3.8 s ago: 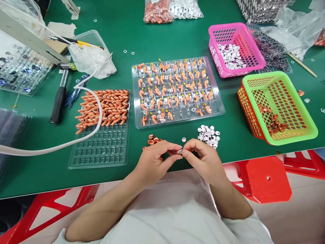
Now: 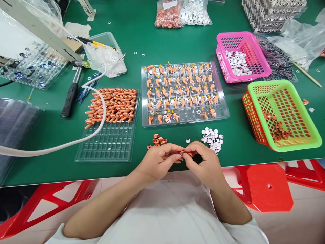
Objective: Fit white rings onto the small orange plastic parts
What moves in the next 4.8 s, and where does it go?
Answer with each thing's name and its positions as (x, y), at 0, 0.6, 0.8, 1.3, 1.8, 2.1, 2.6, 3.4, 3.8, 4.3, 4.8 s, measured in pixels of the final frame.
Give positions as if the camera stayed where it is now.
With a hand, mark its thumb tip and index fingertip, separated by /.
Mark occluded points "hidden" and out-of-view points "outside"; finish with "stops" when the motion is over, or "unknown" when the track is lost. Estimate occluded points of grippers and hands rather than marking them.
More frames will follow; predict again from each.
small orange plastic earpiece assembly: (185, 154) (182, 154) (182, 154) (186, 157) (184, 156) (184, 158) (187, 153) (186, 163) (185, 157) stops
left hand: (182, 156)/(187, 153) (179, 157)/(184, 155) (181, 157)/(184, 156) (184, 154)/(184, 153) (180, 151)/(181, 154) (181, 152)/(182, 154) (182, 158)/(186, 148) (187, 164)/(190, 160) (187, 159)/(188, 156) (187, 155)/(187, 154) (189, 153)/(191, 152)
right hand: (186, 155)/(185, 156) (185, 154)/(184, 159) (184, 155)/(184, 160) (190, 160)/(189, 153) (186, 160)/(186, 154) (185, 160)/(185, 157) (189, 154)/(189, 152) (189, 159)/(190, 156) (192, 156)/(190, 153) (190, 161)/(181, 159) (187, 161)/(185, 162)

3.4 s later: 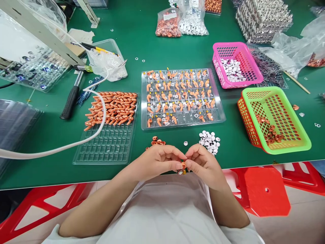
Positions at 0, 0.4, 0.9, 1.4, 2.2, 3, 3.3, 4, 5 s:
small orange plastic earpiece assembly: (183, 165) (183, 159) (184, 156) (183, 157) (185, 152) (186, 152) (185, 153) (186, 160) (183, 154)
left hand: (184, 165)/(187, 162) (184, 161)/(186, 158) (185, 157)/(185, 156) (186, 155)/(189, 154) (185, 153)/(187, 152) (184, 155)/(189, 150) (185, 155)/(189, 151) (186, 160)/(189, 159) (182, 155)/(185, 151)
right hand: (186, 161)/(188, 158) (190, 158)/(187, 154) (188, 163)/(179, 161) (185, 162)/(183, 164) (189, 158)/(187, 161) (189, 155)/(187, 157) (189, 154)/(188, 157) (186, 156)/(188, 160) (187, 154)/(186, 155)

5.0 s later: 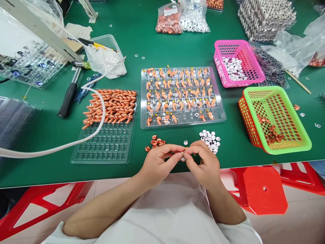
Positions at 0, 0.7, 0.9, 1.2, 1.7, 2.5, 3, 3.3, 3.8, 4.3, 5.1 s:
right hand: (187, 154)/(186, 155) (185, 155)/(182, 153) (184, 155)/(182, 153) (184, 155)/(182, 155) (184, 156)/(183, 155) (185, 153)/(181, 151) (184, 155)/(181, 160) (184, 153)/(181, 158) (183, 163)/(182, 158) (187, 158)/(183, 157) (188, 154)/(188, 152)

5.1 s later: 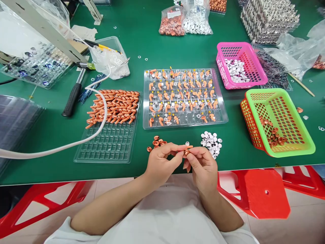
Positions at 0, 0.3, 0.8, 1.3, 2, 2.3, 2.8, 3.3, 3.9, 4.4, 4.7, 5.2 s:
small orange plastic earpiece assembly: (186, 150) (187, 150) (189, 149) (186, 154) (189, 159) (189, 160) (189, 160) (187, 160) (186, 160) (186, 159) (186, 158) (185, 156)
left hand: (184, 152)/(189, 150) (183, 153)/(190, 149) (185, 157)/(197, 151) (185, 157)/(187, 159) (187, 161)/(193, 162) (184, 161)/(191, 163) (182, 160)/(190, 162) (180, 160)/(187, 162) (180, 160)/(188, 162) (182, 161)/(187, 161) (183, 158)/(186, 159) (187, 160)/(186, 157)
right hand: (189, 155)/(190, 153) (190, 155)/(190, 152) (192, 155)/(191, 152) (191, 160)/(188, 153) (192, 161)/(189, 156) (193, 162)/(189, 156) (193, 163)/(190, 156) (191, 163)/(189, 157) (191, 163)/(188, 156) (189, 163)/(186, 156) stops

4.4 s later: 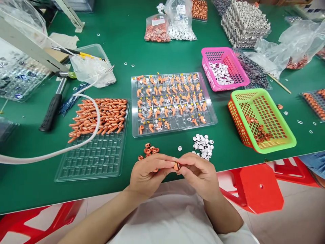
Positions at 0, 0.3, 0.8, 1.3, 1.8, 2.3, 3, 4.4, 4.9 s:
small orange plastic earpiece assembly: (177, 166) (177, 165) (176, 163) (173, 159) (171, 160) (173, 163) stops
left hand: (173, 168)/(178, 168) (174, 165)/(177, 165) (178, 167)/(177, 163) (175, 160)/(174, 158) (173, 163)/(173, 158) (173, 166)/(175, 161) (171, 164)/(175, 161) (172, 165)/(176, 165) (172, 167)/(181, 165)
right hand: (181, 170)/(177, 162) (181, 168)/(176, 162) (181, 167)/(175, 161) (179, 167)/(173, 161) (178, 169)/(173, 162) (179, 162)/(174, 162) (177, 163)/(174, 161) (176, 163)/(177, 166) (180, 164)/(178, 159)

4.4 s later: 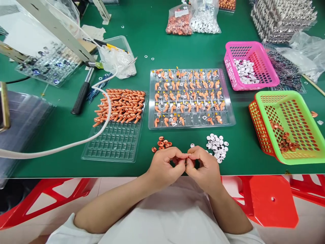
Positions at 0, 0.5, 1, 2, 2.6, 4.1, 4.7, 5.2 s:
small orange plastic earpiece assembly: (186, 159) (188, 160) (187, 155) (189, 153) (190, 150) (190, 151) (191, 151) (193, 162)
left hand: (184, 161)/(188, 161) (185, 163)/(194, 162) (186, 158)/(190, 154) (189, 153)/(192, 150) (190, 149)/(191, 147) (187, 153)/(194, 150) (186, 158)/(200, 152) (190, 164)/(196, 164)
right hand: (188, 159)/(190, 162) (193, 161)/(192, 155) (189, 161)/(193, 152) (192, 159)/(192, 158) (192, 156)/(190, 153) (193, 157)/(189, 151) (193, 156)/(190, 152) (195, 164)/(193, 160)

